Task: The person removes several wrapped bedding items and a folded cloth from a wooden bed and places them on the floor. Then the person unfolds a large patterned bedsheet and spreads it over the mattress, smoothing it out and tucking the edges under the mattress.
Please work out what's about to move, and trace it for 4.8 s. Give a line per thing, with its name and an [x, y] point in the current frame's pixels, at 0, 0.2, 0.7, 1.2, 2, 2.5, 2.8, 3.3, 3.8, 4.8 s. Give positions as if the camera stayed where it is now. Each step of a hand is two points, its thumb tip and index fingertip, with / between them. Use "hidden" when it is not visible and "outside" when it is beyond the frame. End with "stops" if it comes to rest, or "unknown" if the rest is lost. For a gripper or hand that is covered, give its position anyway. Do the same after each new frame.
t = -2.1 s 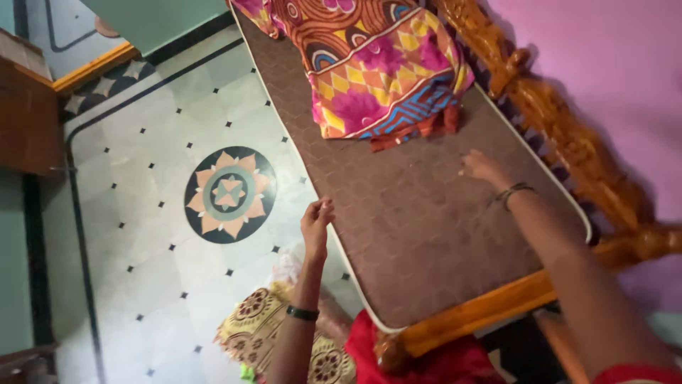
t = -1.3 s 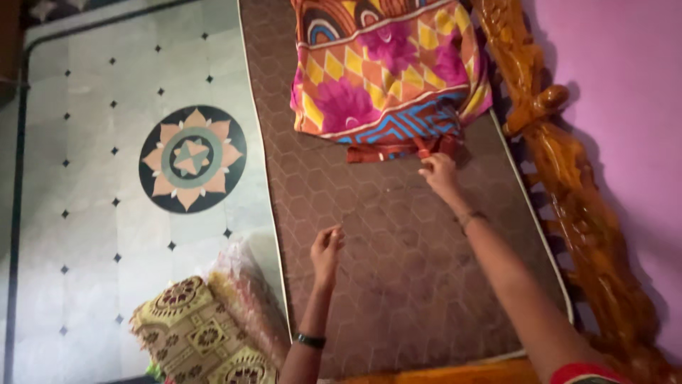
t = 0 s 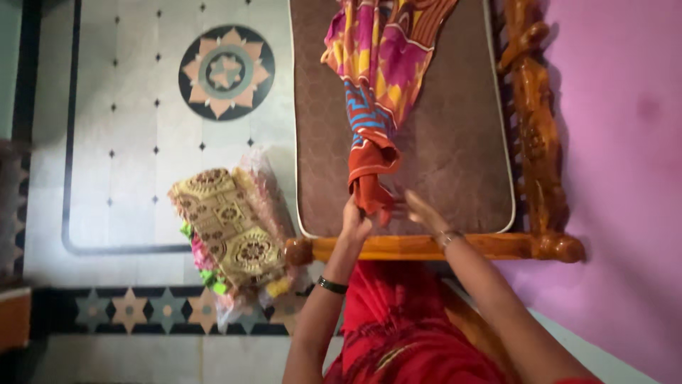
colorful patterned bedsheet: [382, 69] [377, 77] [387, 101] [408, 106] [410, 95] [409, 100] [396, 93] [402, 113] [404, 151] [403, 162]
left hand: [356, 188]/[366, 182] [358, 200]/[368, 195] [370, 203]/[379, 208] [443, 199]/[447, 205] [347, 136]/[349, 135] [341, 157]/[338, 143] [301, 132]/[276, 120] [295, 178]/[271, 162] [304, 233]/[273, 226] [331, 262]/[311, 252]
right hand: [396, 179]/[386, 191] [385, 177]/[374, 186] [459, 163]/[453, 153] [484, 173]/[468, 172] [550, 169]/[539, 157] [510, 153]/[502, 147] [545, 129]/[562, 119] [547, 169]/[554, 160] [543, 219]/[544, 214] [508, 248]/[520, 247]

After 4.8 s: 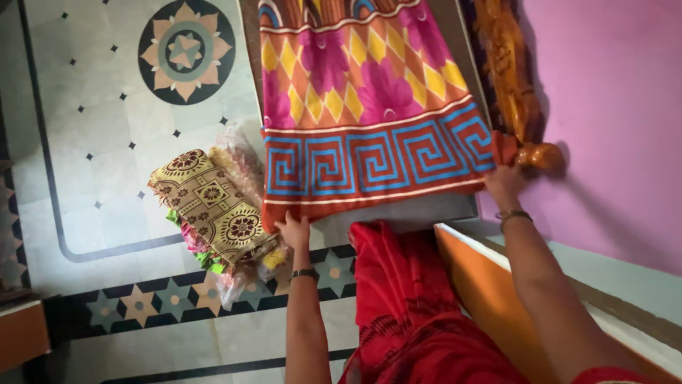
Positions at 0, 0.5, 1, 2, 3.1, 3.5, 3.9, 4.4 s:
colorful patterned bedsheet: [368, 101] [371, 95] [354, 78] [373, 63] [367, 87] [367, 83] [377, 85] [378, 73]
left hand: [307, 214]/[286, 207] [349, 170]/[340, 161] [428, 129]/[426, 129] [490, 99]/[494, 84] [308, 140]/[304, 136] [285, 137]/[267, 127] [276, 133]/[268, 133] [276, 130]/[266, 123]
right hand: [484, 169]/[496, 166] [494, 139]/[498, 132] [475, 152]/[467, 143] [525, 175]/[533, 174] [474, 78]/[479, 72] [434, 91]/[443, 66] [425, 83]/[444, 57] [366, 127]/[365, 109]

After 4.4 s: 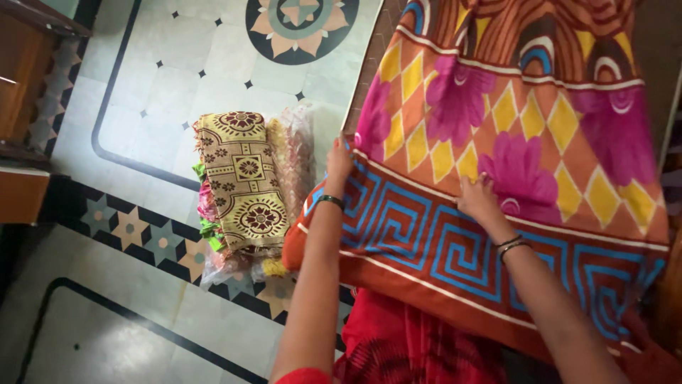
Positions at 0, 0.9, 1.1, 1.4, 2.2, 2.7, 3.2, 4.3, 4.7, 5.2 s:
colorful patterned bedsheet: [506, 149] [479, 157] [474, 146] [472, 142] [486, 160] [481, 187] [485, 196] [463, 210] [471, 199] [471, 170]
left hand: [350, 149]/[343, 135] [406, 174]/[404, 151] [425, 186]/[425, 157] [438, 190]/[438, 162] [355, 226]/[349, 198] [315, 276]/[328, 240] [304, 254]/[307, 232] [288, 268]/[290, 263] [299, 261]/[289, 253] [321, 231]/[310, 220]
right hand: [454, 200]/[465, 179] [565, 158]/[570, 160] [628, 162]/[655, 154] [652, 160]/[665, 152] [557, 264]/[595, 252] [519, 299]/[563, 295] [446, 284]/[459, 269] outside [595, 342]/[604, 341] [580, 301]/[609, 306]

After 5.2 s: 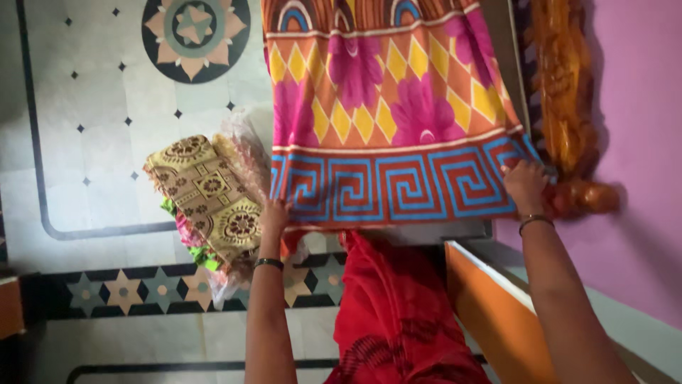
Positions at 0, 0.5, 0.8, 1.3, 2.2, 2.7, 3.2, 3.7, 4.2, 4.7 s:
colorful patterned bedsheet: [389, 101] [385, 82] [388, 87] [397, 87] [401, 91] [405, 94] [412, 7] stops
left hand: [295, 200]/[282, 196] [279, 151]/[275, 146] [291, 108]/[290, 102] [404, 112]/[406, 101] [310, 141]/[304, 137] [278, 159]/[271, 164] [249, 157]/[235, 150] [122, 132]/[119, 130] [63, 118]/[65, 114] [14, 1]/outside
right hand: [500, 164]/[520, 159] [494, 118]/[505, 114] [506, 94]/[509, 95] [502, 104]/[523, 88] [438, 132]/[450, 108] [376, 157]/[379, 126] [364, 138]/[364, 110] [283, 54]/[288, 25] [262, 20]/outside outside

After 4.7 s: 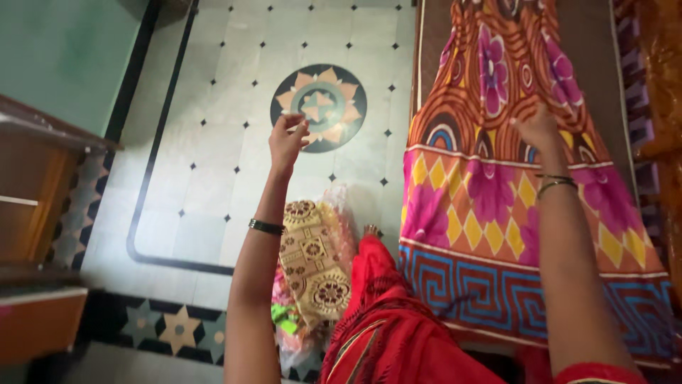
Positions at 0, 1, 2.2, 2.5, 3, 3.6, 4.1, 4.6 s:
colorful patterned bedsheet: [511, 165] [511, 165] [511, 165] [511, 165] [511, 165] [511, 165] outside outside
left hand: [305, 122]/[301, 117] outside outside outside outside outside outside outside
right hand: [508, 120]/[534, 99] [562, 56]/[573, 58] outside outside outside outside outside outside

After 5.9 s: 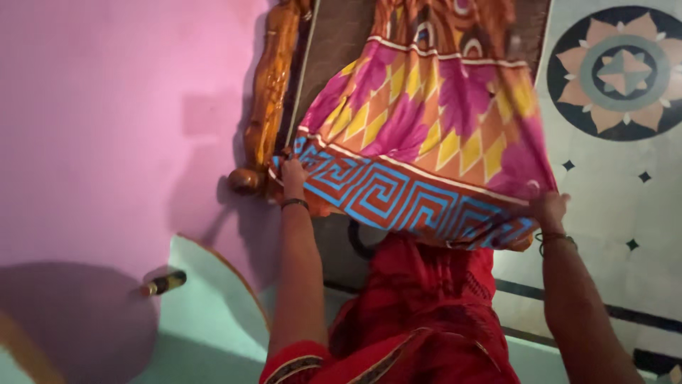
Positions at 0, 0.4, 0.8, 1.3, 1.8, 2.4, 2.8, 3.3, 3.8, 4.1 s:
colorful patterned bedsheet: [426, 117] [415, 115] [423, 111] [413, 110] [400, 83] [400, 83] [400, 83] [400, 83] [400, 83] [389, 96]
left hand: [303, 167]/[299, 164] [279, 177]/[278, 179] [298, 150]/[294, 151] [340, 154]/[334, 152] [377, 175]/[368, 171] [393, 129]/[380, 126] [439, 117]/[429, 114] [495, 119]/[482, 117] [534, 89]/[518, 90] [523, 90]/[517, 90]
right hand: [525, 196]/[533, 202] [441, 157]/[444, 144] [390, 166]/[390, 154] [414, 170]/[414, 157] [475, 160]/[473, 146] [504, 97]/[497, 84] [542, 28]/[533, 26] outside [537, 14]/[527, 11] [518, 34]/[508, 28]

